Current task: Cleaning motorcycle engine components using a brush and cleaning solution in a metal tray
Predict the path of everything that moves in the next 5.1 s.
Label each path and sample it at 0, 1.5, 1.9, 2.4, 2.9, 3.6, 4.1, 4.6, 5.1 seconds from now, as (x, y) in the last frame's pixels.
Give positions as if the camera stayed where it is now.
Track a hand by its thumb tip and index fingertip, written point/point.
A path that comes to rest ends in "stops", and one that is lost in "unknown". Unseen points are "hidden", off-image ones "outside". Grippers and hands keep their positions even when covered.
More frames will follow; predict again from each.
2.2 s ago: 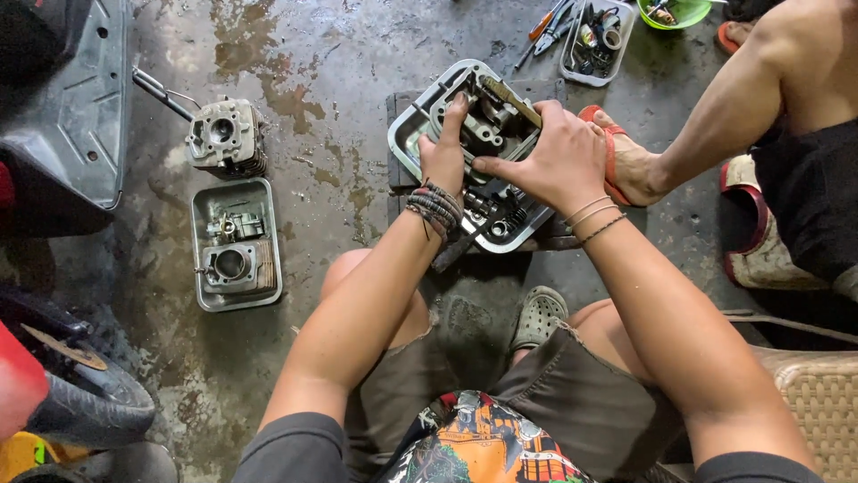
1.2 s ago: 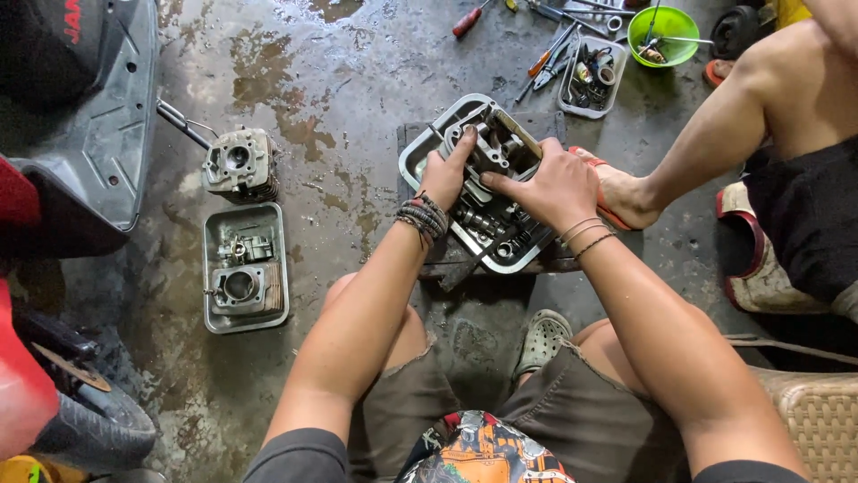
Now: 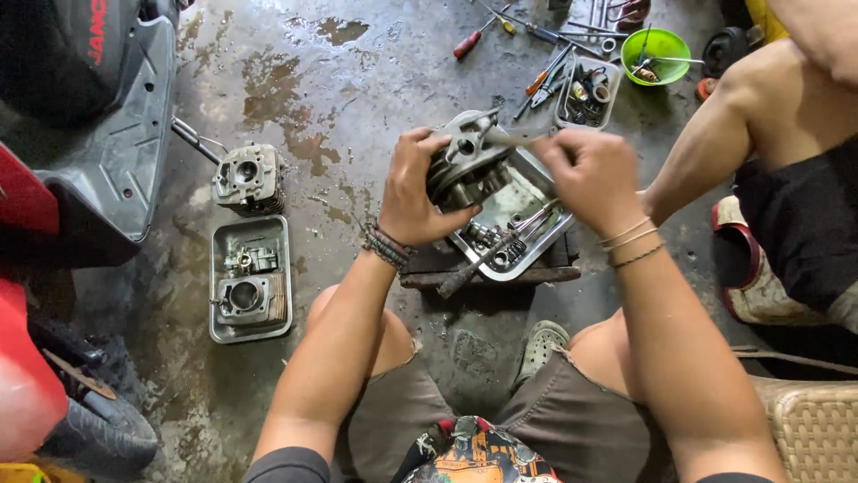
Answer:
finned metal cylinder head: (469, 161) (456, 199) (457, 198) (459, 188) (463, 188) (474, 193) stops
small wooden-handled brush: (516, 140) (509, 178) (522, 168) (515, 168) (513, 173) (504, 183) (520, 170) (521, 171) (497, 183)
left hand: (480, 204)/(450, 144) (465, 240)/(453, 176) (466, 237)/(451, 176) (463, 231)/(446, 170) (470, 226)/(454, 165) (480, 234)/(471, 167) stops
right hand: (539, 142)/(547, 162) (508, 179)/(528, 159) (522, 167)/(549, 150) (512, 169)/(538, 158) (516, 171)/(535, 161) (502, 180)/(524, 166) (521, 170)/(545, 154) (520, 171)/(546, 156) (495, 183)/(518, 166)

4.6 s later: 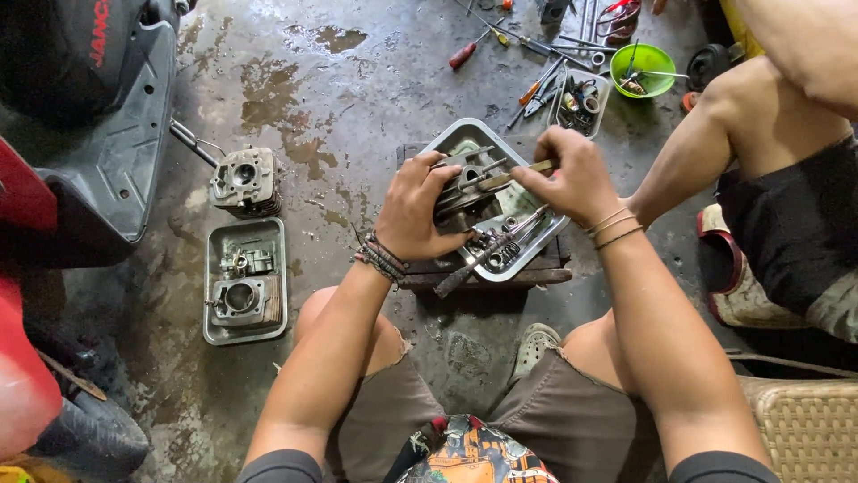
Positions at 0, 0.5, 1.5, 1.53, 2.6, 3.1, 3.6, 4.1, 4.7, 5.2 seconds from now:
finned metal cylinder head: (464, 192) (465, 195) (474, 217) (474, 217) (456, 205) (452, 209) (448, 201) (436, 157) (367, 146) (359, 153)
small wooden-handled brush: (513, 174) (491, 186) (513, 167) (503, 171) (538, 148) (518, 159) (510, 149) (527, 172) (524, 163) (466, 159)
left hand: (471, 231)/(458, 170) (472, 231)/(459, 171) (473, 262)/(457, 189) (473, 262)/(455, 188) (459, 249)/(437, 172) (455, 249)/(434, 175) (455, 241)/(426, 160) (461, 180)/(375, 106) (348, 139)/(313, 143) (338, 144)/(308, 152)
right hand: (513, 174)/(537, 161) (489, 186)/(510, 170) (507, 163)/(526, 152) (503, 168)/(519, 157) (545, 149)/(563, 152) (527, 159)/(542, 166) (518, 149)/(531, 161) (541, 169)/(557, 186) (538, 168)/(549, 172) (487, 159)/(487, 157)

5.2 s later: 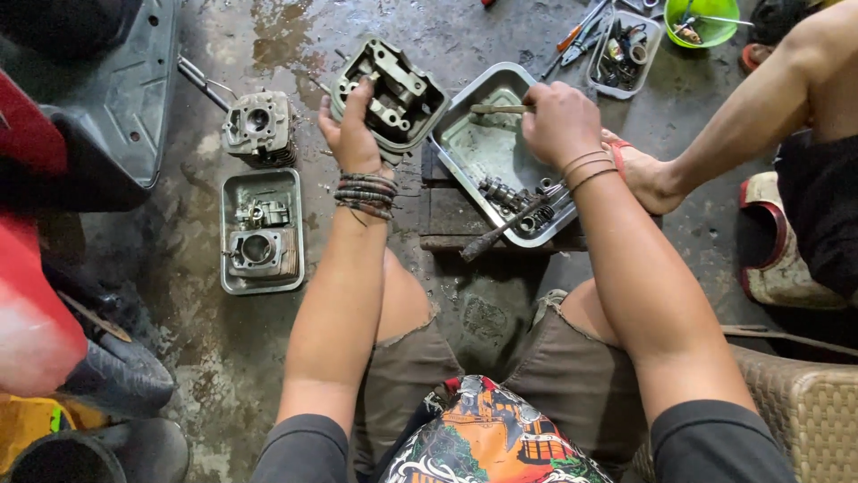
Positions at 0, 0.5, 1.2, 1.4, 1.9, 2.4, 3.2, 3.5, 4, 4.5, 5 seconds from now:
finned metal cylinder head: (387, 97) (412, 94) (454, 99) (444, 98) (461, 99) (451, 103) (463, 106) (471, 103) (462, 104) (456, 103) (442, 99)
small wooden-handled brush: (503, 109) (551, 86) (511, 142) (543, 125) (550, 125) (505, 144) (491, 154) (486, 144) (483, 146) (484, 150) (540, 121)
left hand: (367, 84)/(331, 93) (390, 81)/(357, 90) (432, 84)/(395, 97) (421, 90)/(384, 98) (439, 91)/(400, 99) (424, 90)/(390, 108) (438, 106)/(407, 121) (452, 94)/(409, 130) (439, 102)/(416, 120) (437, 96)/(394, 136) (408, 92)/(425, 82)
right hand: (526, 109)/(525, 108) (577, 98)/(570, 95) (536, 140)/(535, 139) (571, 123)/(576, 123) (576, 124)/(579, 124) (524, 144)/(526, 136) (519, 151)/(528, 148) (507, 144)/(525, 145) (503, 148)/(523, 149) (511, 148)/(521, 145) (563, 111)/(574, 128)

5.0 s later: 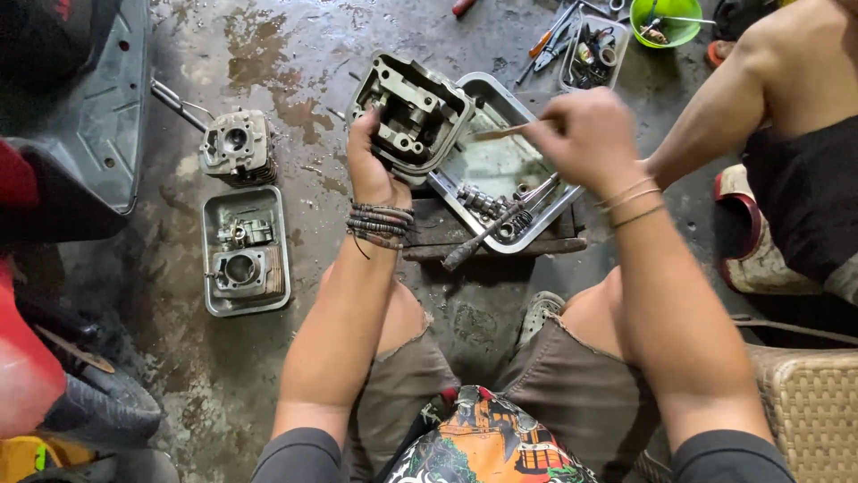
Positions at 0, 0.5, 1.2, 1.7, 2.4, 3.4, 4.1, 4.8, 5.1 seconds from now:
finned metal cylinder head: (409, 115) (409, 121) (415, 123) (425, 158) (415, 163) (458, 201) (455, 196) (466, 213) (476, 221)
small wooden-handled brush: (507, 131) (545, 103) (487, 93) (531, 82) (517, 112) (536, 127) (496, 134) (489, 178) (497, 175)
left hand: (374, 110)/(391, 100) (359, 116)/(377, 103) (350, 123)/(370, 106) (399, 165)/(397, 111) (409, 190)/(385, 116) (461, 266)/(438, 171) (470, 247)/(431, 161) (472, 276)/(464, 201) (476, 279)/(479, 205)
right hand: (528, 121)/(541, 137) (566, 102)/(573, 103) (513, 105)/(519, 127) (554, 86)/(575, 104) (540, 116)/(552, 128) (545, 107)/(575, 112) (503, 115)/(531, 128) (501, 156)/(538, 151) (498, 163)/(526, 148)

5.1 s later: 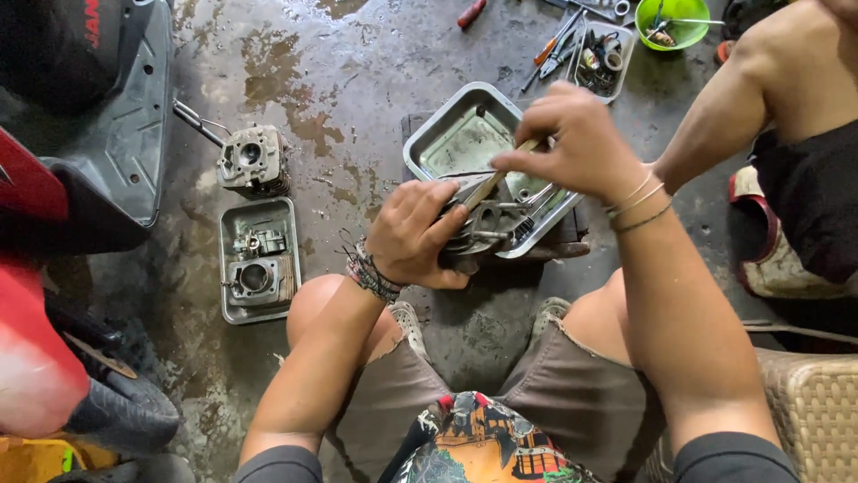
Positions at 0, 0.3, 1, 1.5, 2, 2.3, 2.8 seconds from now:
finned metal cylinder head: (469, 224) (469, 218) (468, 219) (462, 214) (451, 204) (442, 207) (447, 219)
small wooden-handled brush: (493, 180) (489, 174) (494, 169) (522, 145) (504, 133) (527, 124) (500, 147)
left hand: (472, 282)/(471, 208) (469, 274)/(461, 199) (475, 260)/(442, 172) (467, 254)/(435, 181) (465, 247)/(409, 169) (460, 255)/(401, 175) (449, 283)/(421, 196)
right hand: (493, 167)/(521, 152) (487, 161)/(515, 151) (494, 156)/(517, 147) (532, 129)/(561, 126) (512, 116)/(540, 134) (540, 103)/(571, 111) (496, 155)/(550, 122)

